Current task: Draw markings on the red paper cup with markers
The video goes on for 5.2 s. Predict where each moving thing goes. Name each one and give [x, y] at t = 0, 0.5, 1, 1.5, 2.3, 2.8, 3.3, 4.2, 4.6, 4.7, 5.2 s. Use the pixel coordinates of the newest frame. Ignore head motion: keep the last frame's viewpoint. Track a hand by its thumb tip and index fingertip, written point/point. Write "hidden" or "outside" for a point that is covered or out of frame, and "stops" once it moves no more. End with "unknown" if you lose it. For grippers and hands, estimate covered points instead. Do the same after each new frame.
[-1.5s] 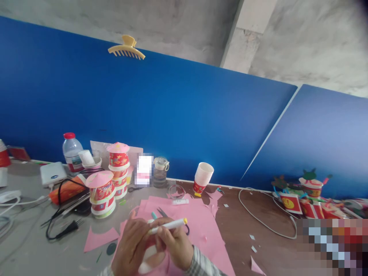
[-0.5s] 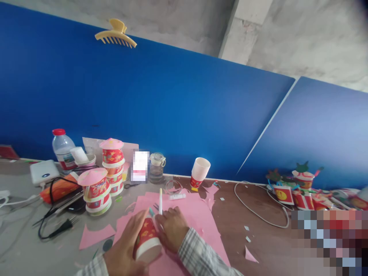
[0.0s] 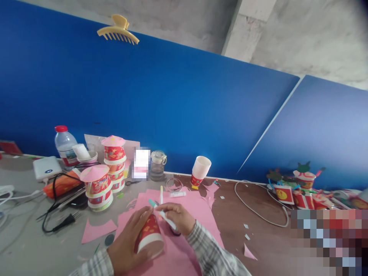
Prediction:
red paper cup: [150, 235] [150, 241] [150, 235] [151, 231] [151, 228] stops
white marker with green end: [167, 219] [166, 210] [183, 199] [167, 215] [168, 222] [165, 230] [168, 227] [174, 212] [174, 214] stops
green marker cap: [152, 203] [150, 211] [145, 214] [119, 199] stops
left hand: [152, 252]/[150, 211] [155, 257]/[156, 216] [156, 255]/[154, 213] [155, 254]/[145, 208] [157, 248]/[145, 205] [157, 243]/[144, 204] [156, 237]/[141, 202] [157, 241]/[143, 207] stops
right hand: [167, 215]/[158, 208] [166, 218]/[161, 209] [174, 201]/[169, 197] [159, 223]/[156, 207] [161, 224]/[158, 212] [157, 241]/[156, 220] [162, 230]/[162, 214] [171, 211]/[169, 219] [169, 212]/[168, 219] [168, 212]/[168, 220] [167, 214]/[166, 222]

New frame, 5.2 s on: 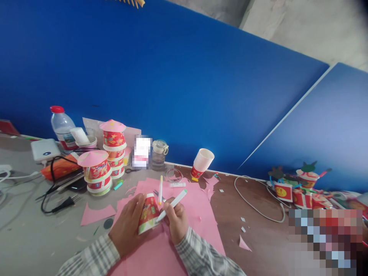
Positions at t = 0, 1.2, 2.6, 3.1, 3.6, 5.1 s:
white marker with green end: [171, 205] [173, 205] [173, 218] [160, 230] [170, 222] [171, 206]
right hand: [166, 203]/[165, 210] [168, 201]/[168, 208] [163, 209]/[160, 208] [155, 222]/[147, 213] [161, 214]/[158, 205] [168, 203]/[164, 211]

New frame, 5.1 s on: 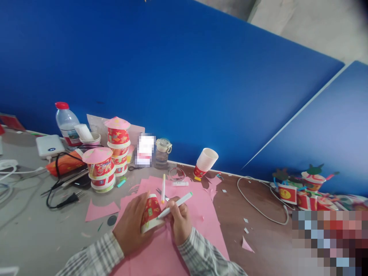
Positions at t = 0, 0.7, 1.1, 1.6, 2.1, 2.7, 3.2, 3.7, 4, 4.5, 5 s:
right hand: [172, 202]/[168, 210] [172, 202]/[170, 211] [173, 200]/[171, 210] [173, 201]/[171, 210] [171, 204]/[171, 211] [172, 203]/[171, 211] [171, 203]/[171, 210] [173, 201]/[172, 209] [172, 203]/[172, 211] [174, 202]/[172, 211] [179, 199]/[172, 194]

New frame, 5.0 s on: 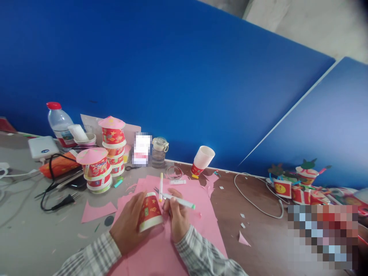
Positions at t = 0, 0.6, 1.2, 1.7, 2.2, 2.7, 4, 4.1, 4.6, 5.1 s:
white marker with green end: [178, 201] [177, 207] [175, 207] [175, 206] [175, 209] [176, 210] [175, 210] stops
left hand: [156, 226]/[146, 193] [157, 224]/[144, 192] [155, 235]/[147, 196] [156, 223]/[146, 192] stops
right hand: [175, 197]/[169, 192] [173, 202]/[166, 195] [169, 204]/[163, 199] [169, 203]/[163, 199] [170, 204]/[162, 204] [171, 204]/[164, 212] [170, 204]/[163, 212] [169, 204]/[162, 212] [169, 205]/[162, 213] [166, 204]/[161, 211]

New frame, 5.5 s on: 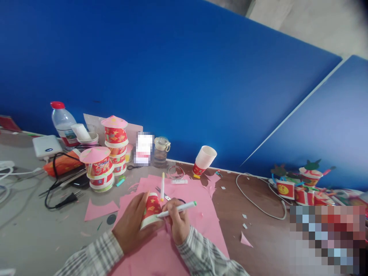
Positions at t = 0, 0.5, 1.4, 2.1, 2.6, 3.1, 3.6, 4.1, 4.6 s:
right hand: [170, 203]/[165, 213] [171, 202]/[166, 212] [171, 201]/[167, 213] [171, 197]/[165, 207] [170, 197]/[165, 204] [173, 196]/[167, 203] [171, 200]/[166, 210] stops

